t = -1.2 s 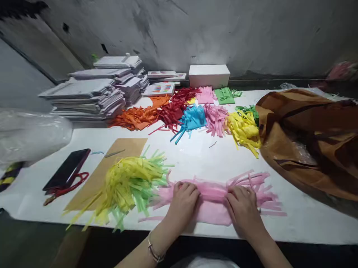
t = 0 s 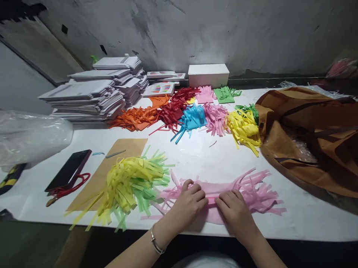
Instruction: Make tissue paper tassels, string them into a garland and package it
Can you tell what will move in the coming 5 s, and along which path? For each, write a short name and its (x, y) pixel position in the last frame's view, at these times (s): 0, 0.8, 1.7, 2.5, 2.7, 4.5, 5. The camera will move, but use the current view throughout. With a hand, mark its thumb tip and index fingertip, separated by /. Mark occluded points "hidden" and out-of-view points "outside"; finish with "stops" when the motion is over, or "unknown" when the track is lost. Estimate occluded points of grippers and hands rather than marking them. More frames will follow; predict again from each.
pink fringed tissue paper: (212, 199) (210, 198) (216, 196) (239, 176) (273, 174) hidden hidden
left hand: (207, 200)/(205, 204) (201, 195)/(203, 196) (203, 194)/(205, 196) (218, 212)/(220, 198) (214, 208)/(214, 186) (308, 153)/(311, 154) (312, 152)/(314, 155)
right hand: (221, 203)/(216, 205) (218, 201)/(214, 204) (227, 194)/(225, 198) (258, 171)/(256, 170) (304, 174)/(302, 171) unknown

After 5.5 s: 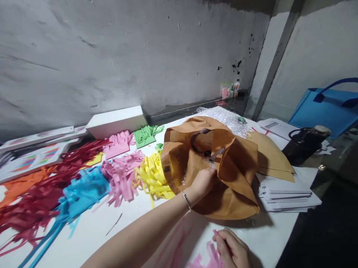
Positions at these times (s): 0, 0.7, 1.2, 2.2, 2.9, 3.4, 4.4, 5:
pink fringed tissue paper: (213, 252) outside hidden hidden hidden hidden hidden hidden
pink fringed tissue paper: (171, 252) (171, 252) (171, 252) (171, 252) (171, 252) (171, 252) (171, 252) outside
left hand: (220, 178)/(221, 180) outside unknown
right hand: (219, 237)/(215, 247) outside unknown

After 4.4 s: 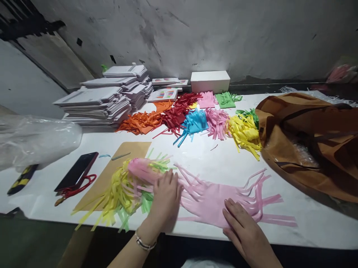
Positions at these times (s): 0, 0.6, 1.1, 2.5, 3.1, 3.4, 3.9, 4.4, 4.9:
pink fringed tissue paper: (215, 204) (222, 211) (223, 207) (226, 209) (219, 211) (216, 211) (214, 215) (222, 214) (219, 220)
left hand: (183, 186)/(183, 177) (213, 236)/(218, 228) (207, 206)/(210, 212) (217, 216)/(221, 217) (202, 207)/(204, 213) (202, 205)/(204, 207) (210, 214)/(211, 219) (206, 211)/(208, 215) (212, 220)/(215, 225)
right hand: (228, 225)/(221, 211) (235, 236)/(227, 225) (236, 214)/(237, 220) (229, 220)/(222, 218) (233, 209)/(233, 215) (229, 210)/(225, 209) (224, 218)/(218, 222) (235, 211)/(236, 215) (225, 221)/(222, 227)

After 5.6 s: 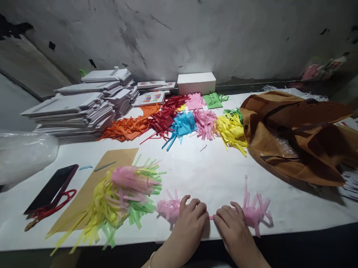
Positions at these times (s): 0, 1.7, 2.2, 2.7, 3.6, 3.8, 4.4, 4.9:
pink fringed tissue paper: (211, 217) hidden hidden hidden (240, 229) (236, 230) (164, 200) (125, 184)
left hand: (205, 216)/(208, 219) (266, 144)/(266, 149) (265, 134)/(260, 136) (276, 176)/(269, 178) (247, 216)/(256, 214) (243, 218)/(248, 215) unknown

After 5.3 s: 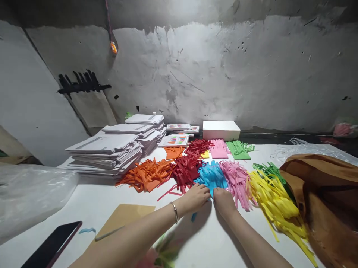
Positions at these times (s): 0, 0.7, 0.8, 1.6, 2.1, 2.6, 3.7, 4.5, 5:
blue fringed tissue paper: (212, 176) (212, 174) (212, 173) (212, 175) (212, 175) (212, 175) (211, 175) (213, 176) (224, 180)
left hand: (207, 201)/(208, 201) (202, 193)/(203, 195) (202, 196)/(200, 198) (204, 190)/(203, 193) (203, 191)/(202, 195) (203, 190)/(202, 195) (209, 187)/(204, 193) (213, 192)/(212, 194) (204, 169)/(204, 171)
right hand: (211, 197)/(214, 194) (210, 189)/(214, 189) (208, 188)/(213, 187) (211, 184)/(215, 188) (213, 189)/(209, 188) (209, 189)/(210, 189) (209, 188)/(213, 193) (221, 186)/(221, 191) (245, 192)/(247, 197)

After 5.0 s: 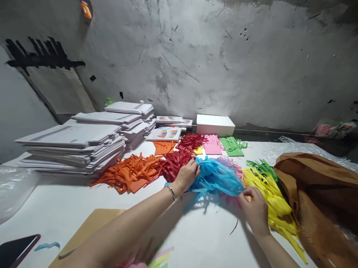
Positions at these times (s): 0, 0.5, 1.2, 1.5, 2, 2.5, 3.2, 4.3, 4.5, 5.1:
blue fringed tissue paper: (219, 179) (298, 225) outside outside hidden outside outside outside outside outside
left hand: (198, 167)/(198, 169) (215, 192)/(215, 187) outside unknown
right hand: (243, 193)/(244, 198) (350, 252)/(350, 257) unknown

